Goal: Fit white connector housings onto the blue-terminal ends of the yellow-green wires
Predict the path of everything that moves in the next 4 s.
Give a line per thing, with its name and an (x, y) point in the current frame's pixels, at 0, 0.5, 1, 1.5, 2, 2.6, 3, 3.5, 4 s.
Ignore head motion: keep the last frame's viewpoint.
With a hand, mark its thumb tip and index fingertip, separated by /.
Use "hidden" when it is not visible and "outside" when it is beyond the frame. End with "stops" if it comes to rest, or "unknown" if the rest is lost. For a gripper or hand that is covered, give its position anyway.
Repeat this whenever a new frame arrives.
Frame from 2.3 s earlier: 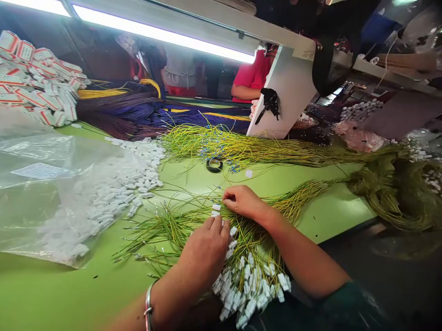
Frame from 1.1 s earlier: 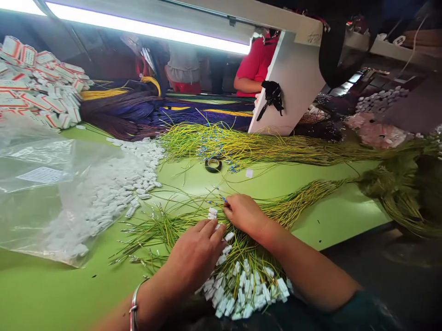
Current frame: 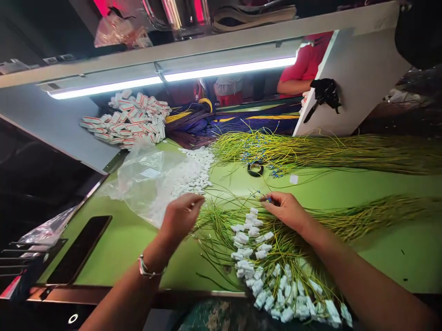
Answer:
white connector housing: hidden hidden (193, 178) (249, 193) (249, 195) (252, 198) (256, 203) (255, 199) (253, 197)

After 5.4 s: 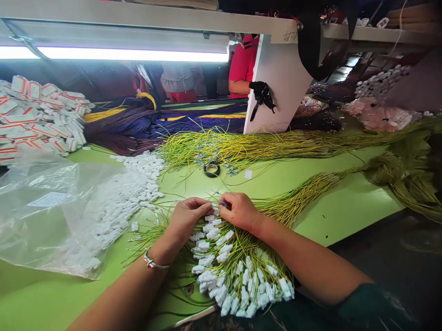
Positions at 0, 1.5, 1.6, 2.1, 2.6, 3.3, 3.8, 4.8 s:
yellow-green wires with blue terminals: (224, 203) (229, 193) (230, 194) (226, 199) (223, 198) (224, 198) (228, 191) (227, 193)
white connector housing: hidden (193, 196) (209, 198) (217, 207) (217, 204) (218, 203) (218, 223) hidden
left hand: (214, 204)/(210, 205) (193, 194)/(192, 192) (208, 199)/(208, 195) (220, 207)/(214, 204) (217, 205)/(213, 203) (218, 206)/(215, 204) (216, 223)/(220, 223) (207, 199)/(205, 194)
right hand: (222, 208)/(222, 210) (227, 202)/(226, 205) (227, 203)/(227, 205) (226, 205)/(228, 209) (226, 205)/(226, 206) (225, 205)/(225, 206) (225, 197)/(227, 200) (227, 202)/(226, 204)

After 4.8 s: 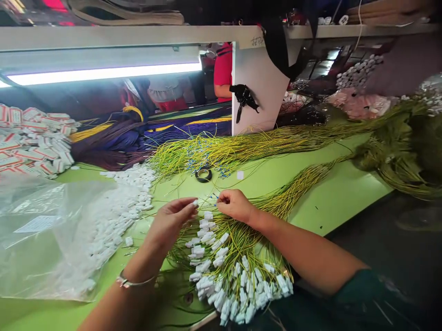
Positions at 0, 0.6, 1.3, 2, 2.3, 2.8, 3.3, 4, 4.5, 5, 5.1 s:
yellow-green wires with blue terminals: (218, 197) (219, 198) (217, 201) (218, 204) (218, 196) (214, 202) (216, 201) (214, 206) (215, 207) (219, 202) (216, 195)
white connector housing: (196, 203) (206, 207) (210, 208) (213, 214) (208, 215) (208, 215) (208, 215) hidden hidden hidden hidden
white connector housing: hidden hidden hidden hidden hidden (152, 199) (202, 202) (209, 207) (209, 207) (214, 210) (217, 219)
left hand: (197, 206)/(196, 201) (207, 211)/(204, 205) (208, 212)/(206, 209) (214, 215)/(212, 214) (170, 208)/(177, 206) (153, 205)/(157, 203) (202, 203)/(199, 199) (207, 209)/(205, 204) (207, 210)/(204, 205) (214, 213)/(213, 209) (219, 222)/(220, 218)
right hand: (219, 206)/(219, 208) (220, 208)/(220, 210) (219, 209)/(219, 210) (217, 211)/(218, 211) (216, 201)/(218, 200) (215, 206)/(215, 208) (216, 207)/(216, 210) (217, 211)/(215, 214) (217, 209)/(217, 209) (219, 205)/(217, 207) (218, 198)/(217, 200)

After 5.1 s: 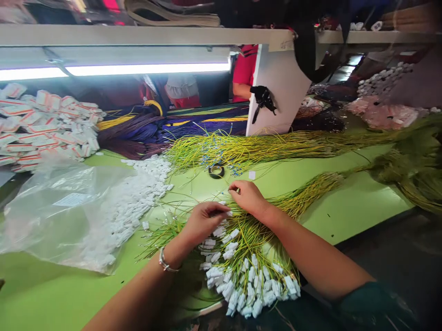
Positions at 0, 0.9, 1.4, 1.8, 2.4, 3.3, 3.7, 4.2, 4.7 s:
bundle of yellow-green wires with white connectors: (254, 236) (254, 236) (254, 236) (254, 236) (254, 236) (254, 236) (287, 246) (340, 305) (299, 191)
white connector housing: (229, 213) (221, 208) hidden hidden hidden hidden hidden hidden hidden
white connector housing: hidden (147, 209) (218, 192) (223, 196) (225, 197) hidden hidden hidden hidden
left hand: (233, 216)/(234, 212) (147, 213)/(148, 212) (219, 192)/(216, 188) (223, 197)/(220, 191) (224, 199)/(221, 196) (272, 213)/(262, 198) (288, 232)/(271, 225) (369, 254)/(330, 246) (237, 168)/(238, 164)

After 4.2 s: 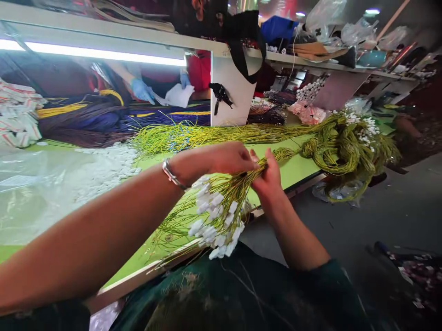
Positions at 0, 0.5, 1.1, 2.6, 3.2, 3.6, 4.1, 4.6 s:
bundle of yellow-green wires with white connectors: (238, 184) (229, 144) (236, 161) (208, 185) (208, 189) stops
black tape roll: (184, 153) (184, 153) (184, 153) (178, 148) (226, 173) (221, 178) (218, 187) (215, 189)
left hand: (259, 168)/(246, 173) (179, 114)/(184, 119) (246, 172)/(247, 153) (203, 188)/(207, 187) (216, 178)/(215, 169) (209, 182)/(217, 177) (209, 190)/(211, 192) (208, 191)/(207, 196)
right hand: (270, 146)/(256, 155) (255, 104)/(253, 111) (264, 128)/(257, 135) (181, 153)/(180, 152) (227, 180)/(225, 176) (222, 186)/(220, 183) (218, 193)/(216, 190) (215, 196)/(214, 193)

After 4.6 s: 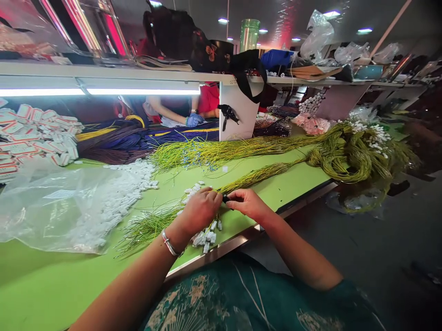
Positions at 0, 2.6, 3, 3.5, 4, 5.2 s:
bundle of yellow-green wires with white connectors: (220, 202) (220, 202) (220, 202) (222, 195) (225, 178) (226, 187)
black tape roll: (226, 199) (236, 189) (243, 196) (250, 197) (242, 193) (234, 177)
left hand: (219, 201)/(218, 206) (132, 160)/(139, 155) (211, 187)/(213, 185) (220, 200)/(219, 197) (227, 186)/(225, 185) (225, 189)/(223, 189)
right hand: (226, 205)/(225, 203) (241, 195)/(241, 194) (246, 201)/(246, 200) (252, 203)/(249, 203) (242, 197)/(241, 198) unknown

